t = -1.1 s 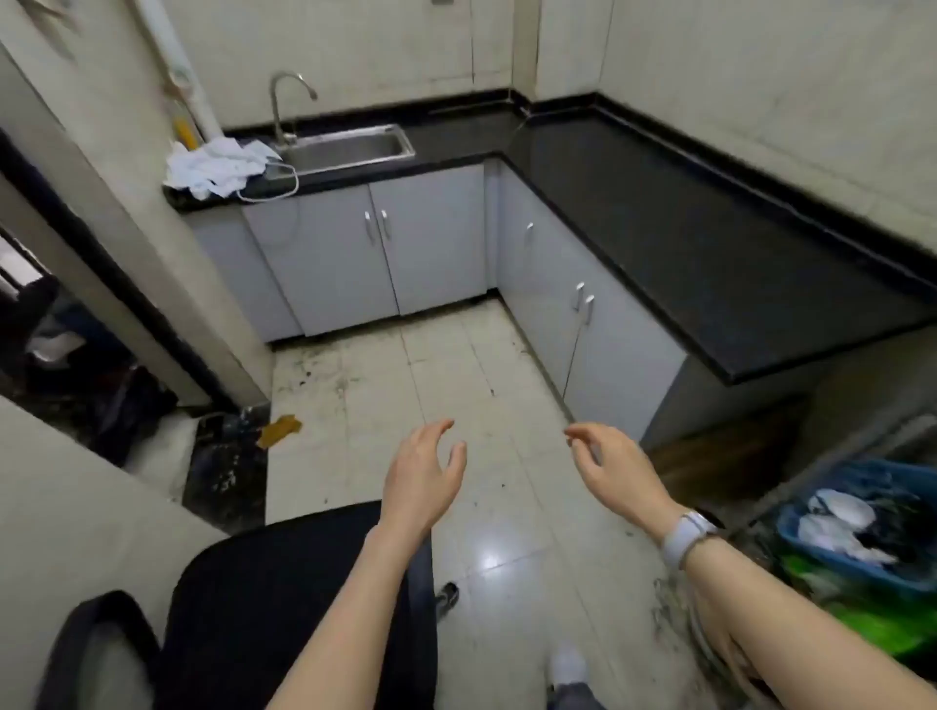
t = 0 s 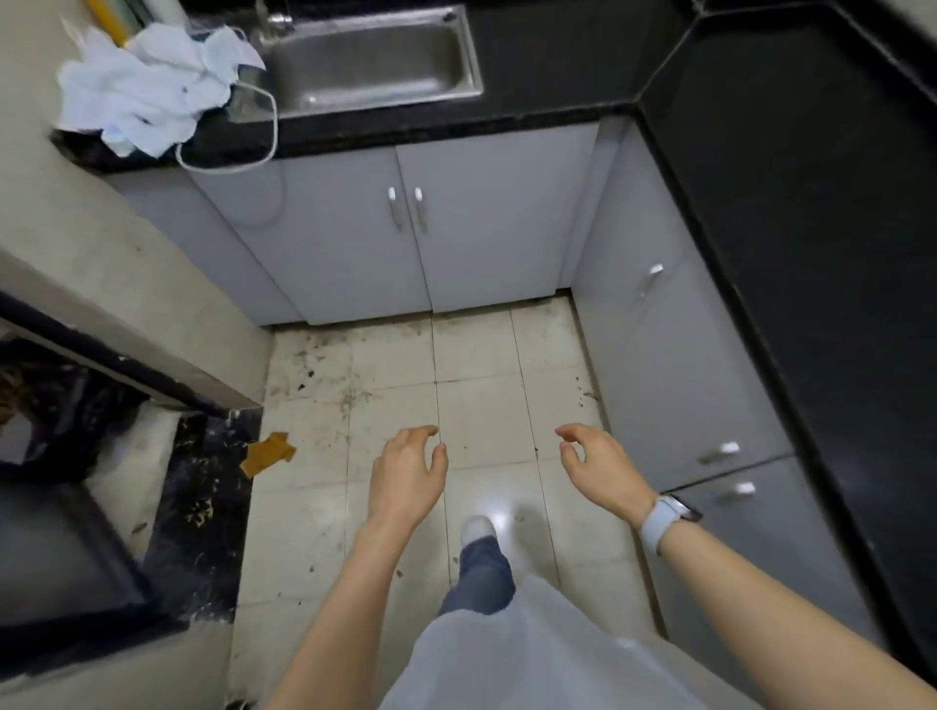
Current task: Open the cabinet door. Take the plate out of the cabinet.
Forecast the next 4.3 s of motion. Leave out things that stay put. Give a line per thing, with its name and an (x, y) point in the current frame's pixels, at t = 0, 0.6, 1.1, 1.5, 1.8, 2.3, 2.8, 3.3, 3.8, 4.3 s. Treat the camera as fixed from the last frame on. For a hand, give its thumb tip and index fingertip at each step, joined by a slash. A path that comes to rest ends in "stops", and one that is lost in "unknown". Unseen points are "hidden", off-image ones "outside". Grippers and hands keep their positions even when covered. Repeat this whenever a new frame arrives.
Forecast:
grey cabinet door: (625, 268) (625, 268) (625, 268) (625, 268) (624, 261) (570, 216) (560, 211) (537, 210) stops
white plate with red patterned rim: hidden hidden hidden hidden hidden (665, 240) (665, 240) (665, 240) (664, 242) (588, 242)
left hand: (436, 439)/(431, 422) (527, 219)/(526, 214) (610, 217)/(618, 222) (640, 290)/(659, 282) (631, 285)/(647, 279) (550, 199)/(558, 196) (539, 198)/(553, 176) (606, 279)/(625, 261) (610, 268)/(622, 266) (576, 250)/(577, 259)
right hand: (563, 440)/(556, 428) (604, 255)/(603, 255) (645, 276)/(654, 290) (681, 299)/(692, 338) (650, 302)/(675, 303) (533, 257)/(544, 236) (569, 271)/(567, 263) (639, 293)/(639, 296) (645, 286)/(651, 284) (577, 294)/(580, 297)

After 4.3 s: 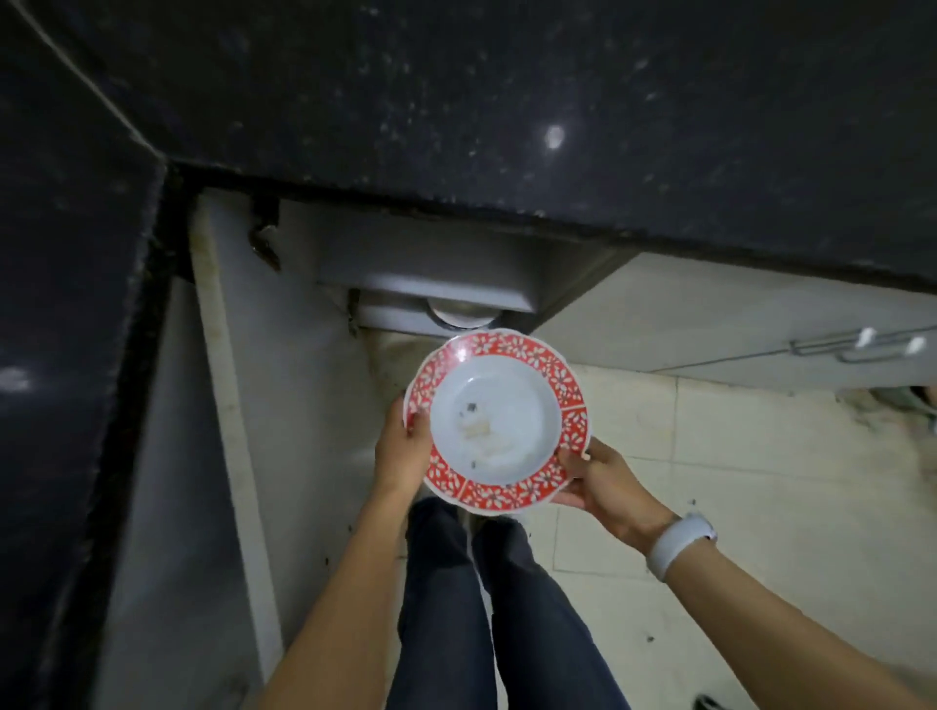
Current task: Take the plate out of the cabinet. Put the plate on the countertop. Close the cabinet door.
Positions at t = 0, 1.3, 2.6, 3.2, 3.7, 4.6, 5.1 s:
grey cabinet door: (286, 425) (286, 425) (286, 425) (286, 425) (286, 425) (286, 425) (314, 385)
white plate with red patterned rim: (496, 420) outside outside outside outside hidden hidden
left hand: (428, 400)/(421, 388) outside outside outside outside outside (235, 688)/(195, 628)
right hand: (547, 443)/(542, 432) outside outside outside outside (486, 632)/(411, 613) (361, 575)/(291, 567)

